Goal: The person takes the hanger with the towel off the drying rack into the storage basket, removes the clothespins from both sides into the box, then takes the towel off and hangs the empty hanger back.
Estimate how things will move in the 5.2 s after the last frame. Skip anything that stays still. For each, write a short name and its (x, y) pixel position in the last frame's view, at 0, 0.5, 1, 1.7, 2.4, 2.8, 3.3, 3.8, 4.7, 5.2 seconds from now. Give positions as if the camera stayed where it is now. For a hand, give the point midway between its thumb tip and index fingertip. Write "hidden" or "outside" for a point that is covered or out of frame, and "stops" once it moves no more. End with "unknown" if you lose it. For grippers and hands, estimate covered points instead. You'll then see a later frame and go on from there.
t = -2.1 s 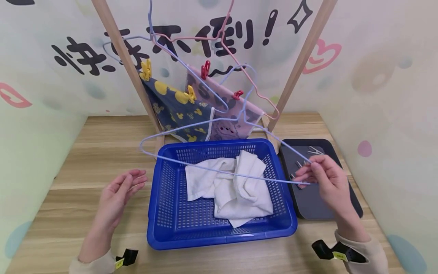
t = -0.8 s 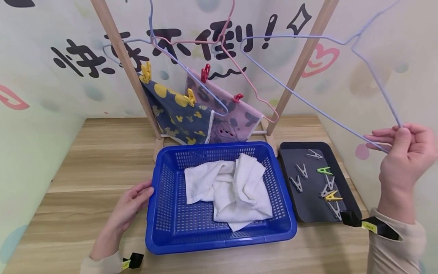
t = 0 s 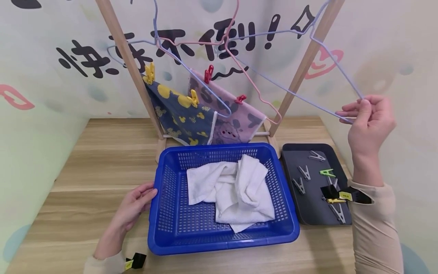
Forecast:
light blue wire hanger: (301, 61) (296, 70) stops
pink wire hanger: (221, 69) (221, 69) (221, 69) (220, 68) (220, 68) (228, 68) (249, 66) (292, 66) (312, 70) (343, 81)
pink lettered towel: (232, 122) (232, 122) (232, 122) (232, 122) (231, 122) (240, 118) (256, 120) (290, 125) (306, 126) (326, 143)
red clothespin: (241, 99) (241, 99) (241, 99) (241, 99) (239, 100) (253, 99) (273, 98) (313, 103) (337, 104) (370, 121)
red clothespin: (209, 74) (209, 74) (209, 74) (209, 74) (208, 75) (217, 79) (235, 77) (271, 80) (289, 79) (308, 93)
right hand: (359, 100) (347, 108) (340, 100) (269, 111) (269, 110) (286, 101) (311, 99) (357, 107) (391, 107) (432, 123)

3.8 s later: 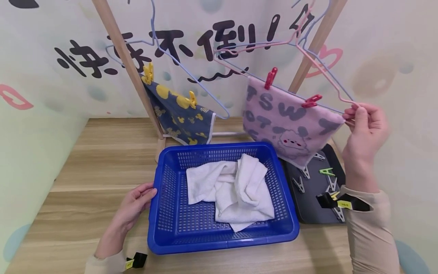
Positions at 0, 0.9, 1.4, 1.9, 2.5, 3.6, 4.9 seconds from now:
pink wire hanger: (291, 65) (311, 69) (341, 79) (341, 68) (252, 84) (212, 150) (218, 165)
pink lettered towel: (289, 123) (305, 124) (325, 140) (315, 142) (262, 154) (233, 184) (236, 190)
red clothespin: (311, 101) (335, 101) (367, 118) (377, 118) (301, 125) (255, 171) (256, 186)
red clothespin: (270, 78) (287, 77) (307, 91) (306, 87) (233, 111) (206, 167) (211, 183)
left hand: (159, 187) (159, 188) (159, 188) (159, 188) (159, 188) (159, 188) (146, 183)
right hand: (354, 105) (387, 105) (427, 119) (433, 118) (352, 112) (286, 158) (283, 174)

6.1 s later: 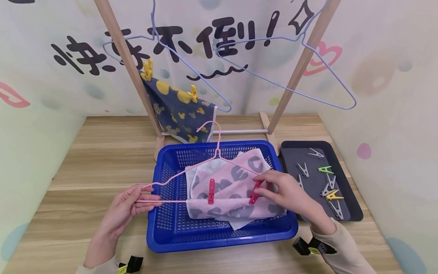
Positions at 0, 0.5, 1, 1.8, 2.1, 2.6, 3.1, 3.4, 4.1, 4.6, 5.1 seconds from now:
red clothespin: (255, 193) (255, 192) (266, 175) (312, 188) (310, 198) (309, 203) stops
red clothespin: (211, 191) (211, 190) (209, 188) (209, 188) (209, 188) (209, 188) (210, 188) (209, 188) (209, 193) (209, 191) (227, 172)
right hand: (255, 187) (256, 186) (274, 168) (309, 182) (306, 190) (303, 195) (282, 161) (240, 167) (206, 183) (207, 179) (229, 163)

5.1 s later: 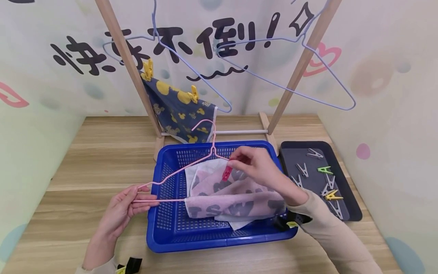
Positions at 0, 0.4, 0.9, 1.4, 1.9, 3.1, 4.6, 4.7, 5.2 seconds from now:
pink wire hanger: (214, 173) (214, 173) (214, 173) (213, 173) (213, 174) (214, 161) (186, 133) (184, 131) (178, 132)
pink lettered towel: (235, 194) (235, 192) (235, 190) (235, 189) (235, 189) (234, 184) (220, 181) (219, 179) (220, 194)
red clothespin: (227, 172) (284, 157) (314, 177) (315, 184) (314, 186) hidden (313, 185) stops
right hand: (230, 163) (288, 150) (314, 172) (314, 178) (311, 179) (278, 189) (265, 211) (263, 212) (262, 213)

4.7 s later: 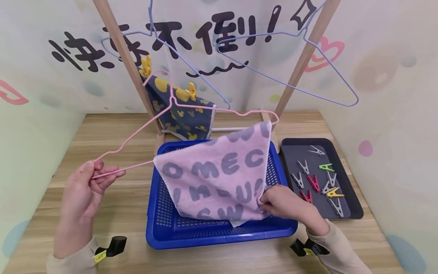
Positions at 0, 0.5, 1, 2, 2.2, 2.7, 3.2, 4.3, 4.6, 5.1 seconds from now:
pink wire hanger: (183, 128) (177, 130) (192, 143) (215, 173) (221, 178) (226, 180) (228, 175) (272, 102) (289, 73) (278, 49)
pink lettered towel: (219, 177) (220, 192) stops
left hand: (96, 166) (94, 165) (107, 171) (128, 181) (134, 183) (142, 183) (147, 180) (147, 175) (152, 179) (156, 182)
right hand: (263, 210) (262, 211) (283, 159) (281, 185) (281, 189) (280, 197) (283, 191) (323, 145) (332, 125) (322, 94)

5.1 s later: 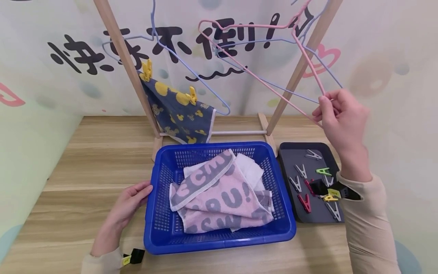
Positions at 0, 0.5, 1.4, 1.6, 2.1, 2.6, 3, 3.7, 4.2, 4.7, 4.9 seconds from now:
pink wire hanger: (277, 55) (263, 60) (257, 65) stops
light blue wire hanger: (164, 63) (164, 63) (164, 63) (164, 63) (164, 63) (164, 63) (163, 64) (165, 64) (176, 51) (200, 54) (221, 54)
dark blue towel with yellow print: (180, 114) (180, 114) (180, 114) (180, 114) (180, 114) (180, 114) (179, 115) (185, 115) (195, 109) (217, 111) (231, 111)
yellow clothespin: (146, 71) (146, 71) (146, 71) (146, 71) (146, 71) (146, 71) (145, 73) (147, 75) (155, 65) (177, 70) (194, 69)
yellow clothespin: (192, 95) (192, 95) (192, 95) (192, 95) (192, 95) (192, 95) (190, 99) (195, 96) (211, 82) (238, 86) (258, 88)
right hand: (319, 100) (305, 92) (295, 100) (295, 97) (272, 90) (225, 105) (214, 109) (220, 97) (242, 78) (272, 81) (293, 83)

